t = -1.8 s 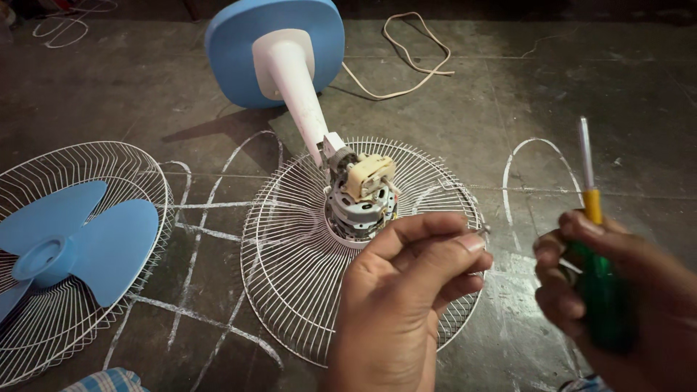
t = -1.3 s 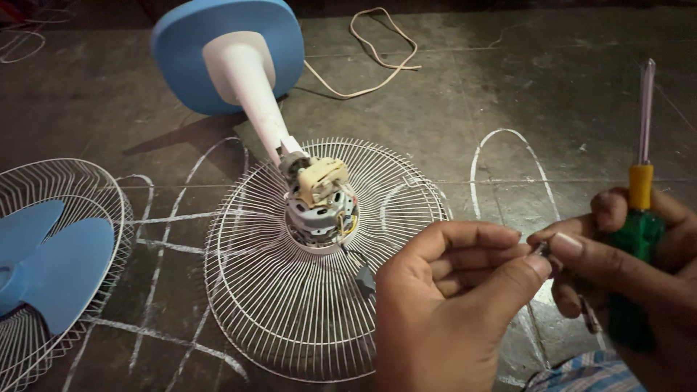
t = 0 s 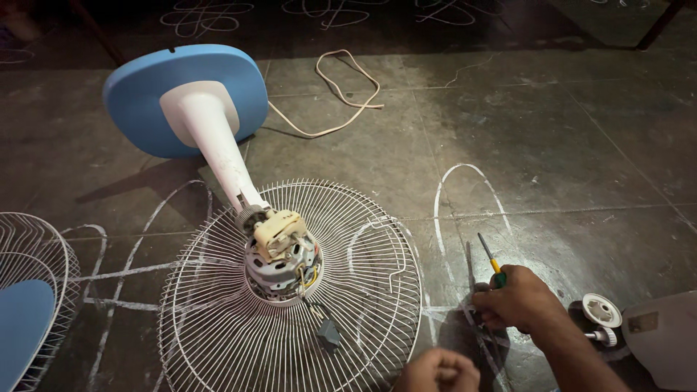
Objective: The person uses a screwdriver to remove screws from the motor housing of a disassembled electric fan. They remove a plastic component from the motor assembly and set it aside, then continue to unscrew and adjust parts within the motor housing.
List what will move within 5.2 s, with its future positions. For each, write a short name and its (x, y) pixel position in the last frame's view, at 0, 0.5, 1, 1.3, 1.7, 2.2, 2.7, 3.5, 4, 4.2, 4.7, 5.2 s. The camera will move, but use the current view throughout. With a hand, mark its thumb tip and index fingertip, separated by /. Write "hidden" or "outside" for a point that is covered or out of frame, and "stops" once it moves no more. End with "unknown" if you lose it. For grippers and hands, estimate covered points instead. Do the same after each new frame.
green and yellow screwdriver: (498, 271) (505, 273) (391, 226) (366, 237) (378, 243) (383, 235) (393, 231) (459, 250) (490, 272) (507, 265) (521, 280) (542, 287)
cream plastic gearbox cover with gear and shaft: (286, 230) (286, 230) (286, 230) (294, 245) (309, 247) (324, 256) (330, 261) (363, 274) (377, 314) (379, 318) (344, 308) (332, 311)
left hand: (465, 375)/(462, 373) (319, 313)/(302, 306) (289, 281)/(272, 260) (311, 291)/(300, 274) (329, 295)/(314, 276) (347, 296)/(327, 284) (353, 301)/(338, 294) (386, 321)/(345, 277) (386, 328)/(366, 269) (387, 344)/(372, 272) (356, 329)/(339, 273) (356, 341)/(280, 256)
right hand: (479, 300)/(491, 298) (481, 297)/(503, 296) (348, 264)/(365, 245) (324, 260)/(345, 254) (342, 267)/(358, 261) (344, 272)/(365, 255) (355, 273)/(375, 256) (405, 286)/(431, 261) (428, 319)/(459, 285) (435, 311)/(467, 281) (442, 306)/(482, 293) (448, 326)/(503, 312)

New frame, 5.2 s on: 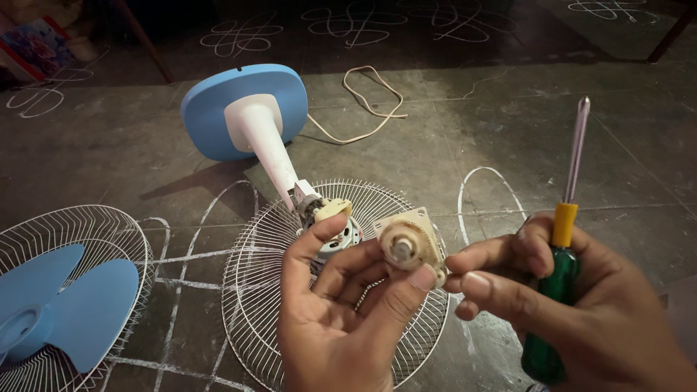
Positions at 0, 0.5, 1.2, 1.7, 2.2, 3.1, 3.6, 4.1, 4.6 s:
green and yellow screwdriver: (561, 244) (558, 242) (590, 234) (549, 246) (575, 245) (527, 261) (516, 241) (515, 242) (553, 216)
cream plastic gearbox cover with gear and shaft: (408, 246) (420, 257) (441, 271) (432, 253) (466, 247) (488, 279) (481, 263) stops
left hand: (419, 277)/(350, 221) (440, 288)/(367, 227) (395, 266)/(399, 247) (421, 249)/(408, 226) (482, 259)/(458, 213) (476, 288)/(468, 278) (473, 270)/(469, 255) (467, 288)/(461, 254) (344, 273)/(321, 248)
right hand: (484, 278)/(529, 266) (477, 292)/(528, 267) (491, 280)/(546, 268) (515, 237)/(488, 225) (526, 242)/(507, 229) (502, 263)/(496, 261) (492, 242)/(487, 242) (491, 242)/(487, 244) (527, 215)/(522, 222)

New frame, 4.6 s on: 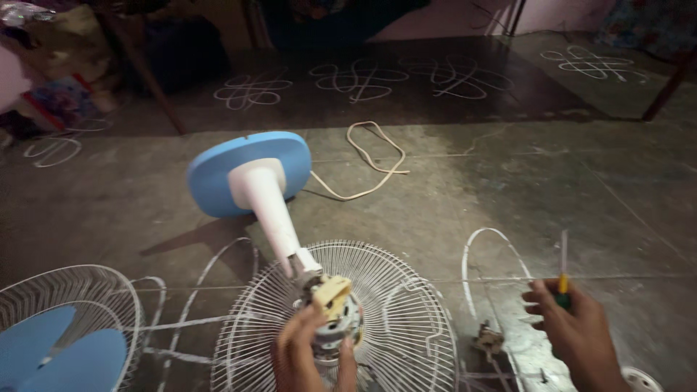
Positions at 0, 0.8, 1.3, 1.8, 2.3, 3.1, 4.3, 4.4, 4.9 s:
green and yellow screwdriver: (563, 287) (444, 335) (453, 338) (447, 343) (416, 357) (412, 345) (439, 330) stops
left hand: (348, 350)/(323, 322) (338, 321)/(316, 302) (339, 321)/(317, 311) (335, 332)/(301, 280) (337, 345)/(300, 286) (365, 307)/(294, 306) (308, 314)/(304, 293) (306, 314)/(305, 290) (303, 311)/(306, 291)
right hand: (537, 286)/(532, 291) (424, 328)/(434, 349) (439, 328)/(444, 341) (422, 330)/(426, 335) (399, 346)/(402, 346) (404, 347)/(400, 316) (404, 377)/(427, 312) (401, 378)/(427, 321) (397, 377)/(424, 317)

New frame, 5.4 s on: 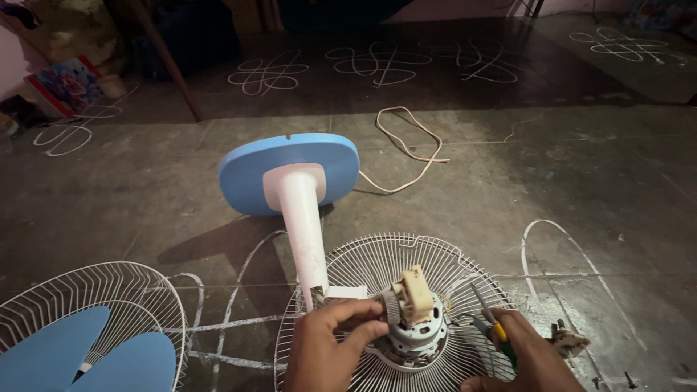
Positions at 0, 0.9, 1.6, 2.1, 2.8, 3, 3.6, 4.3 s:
green and yellow screwdriver: (500, 333) (498, 332) (497, 331) (496, 331) (518, 315) (511, 319) (501, 340) (500, 353)
fan body with motor, rear grille and blue base: (414, 321) (417, 319) (418, 319) (416, 317) (419, 317) (419, 317) (412, 327) (387, 351)
left hand: (382, 325)/(378, 301) (404, 311)/(383, 281) (407, 323)/(386, 282) (410, 318)/(385, 277) (396, 329)/(376, 274) (426, 340)/(366, 271) (430, 353)/(367, 269) (397, 363)/(351, 302)
right hand: (467, 386)/(482, 311) (462, 382)/(481, 306) (460, 381)/(479, 309) (459, 386)/(480, 308) (469, 357)/(493, 308) (469, 357)/(496, 300) (462, 389)/(486, 328) (501, 375)/(507, 369)

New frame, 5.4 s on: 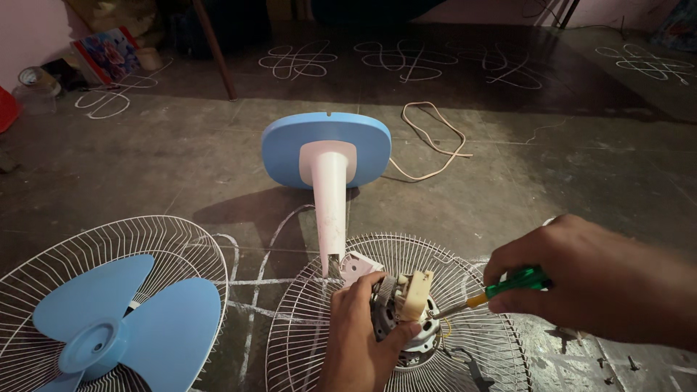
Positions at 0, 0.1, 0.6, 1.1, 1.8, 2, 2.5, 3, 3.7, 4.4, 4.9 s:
green and yellow screwdriver: (485, 296) (485, 295) (484, 289) (464, 293) (456, 287) (459, 283) (455, 287) (442, 279) (466, 281) (443, 280) (451, 293)
left hand: (416, 328)/(379, 274) (416, 328)/(379, 274) (416, 330)/(380, 274) (417, 331)/(381, 274) (416, 323)/(378, 270) (417, 322)/(380, 272) (415, 320)/(379, 270) (413, 324)/(378, 271) (413, 337)/(382, 275) (410, 337)/(385, 292) (412, 339)/(382, 287)
right hand: (502, 310)/(504, 310) (496, 308)/(499, 307) (489, 304)/(498, 300) (460, 294)/(487, 295) (442, 269)/(491, 265) (440, 261)/(494, 258) (446, 277)/(480, 263) (456, 300)/(472, 275) (437, 266)/(505, 252) (448, 307)/(462, 272) (441, 294)/(473, 264)

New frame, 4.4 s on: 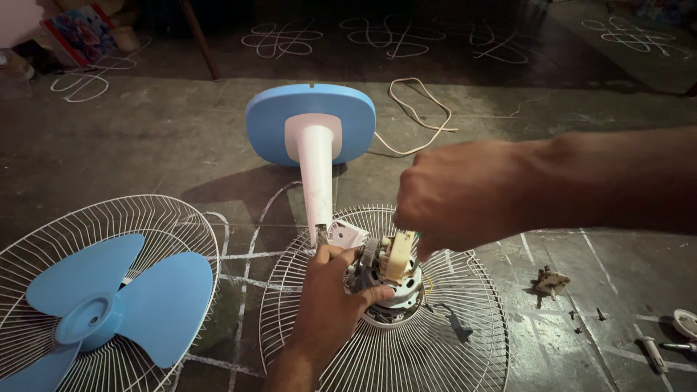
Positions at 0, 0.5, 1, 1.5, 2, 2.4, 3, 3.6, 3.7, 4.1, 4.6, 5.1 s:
green and yellow screwdriver: (418, 237) (427, 249) (423, 253) (431, 248) (439, 241) (433, 226) (441, 235) (437, 246) (437, 246) (436, 240) (443, 234) (435, 234)
right hand: (423, 261)/(437, 229) (417, 250)/(447, 223) (419, 253)/(432, 231) (425, 269)/(417, 236) (429, 229)/(446, 213) (421, 256)/(424, 224) (418, 218)/(445, 203) (423, 242)/(438, 231) (424, 244)/(440, 235) (447, 231)/(438, 235) (413, 216)/(466, 217) (443, 237)/(444, 219)

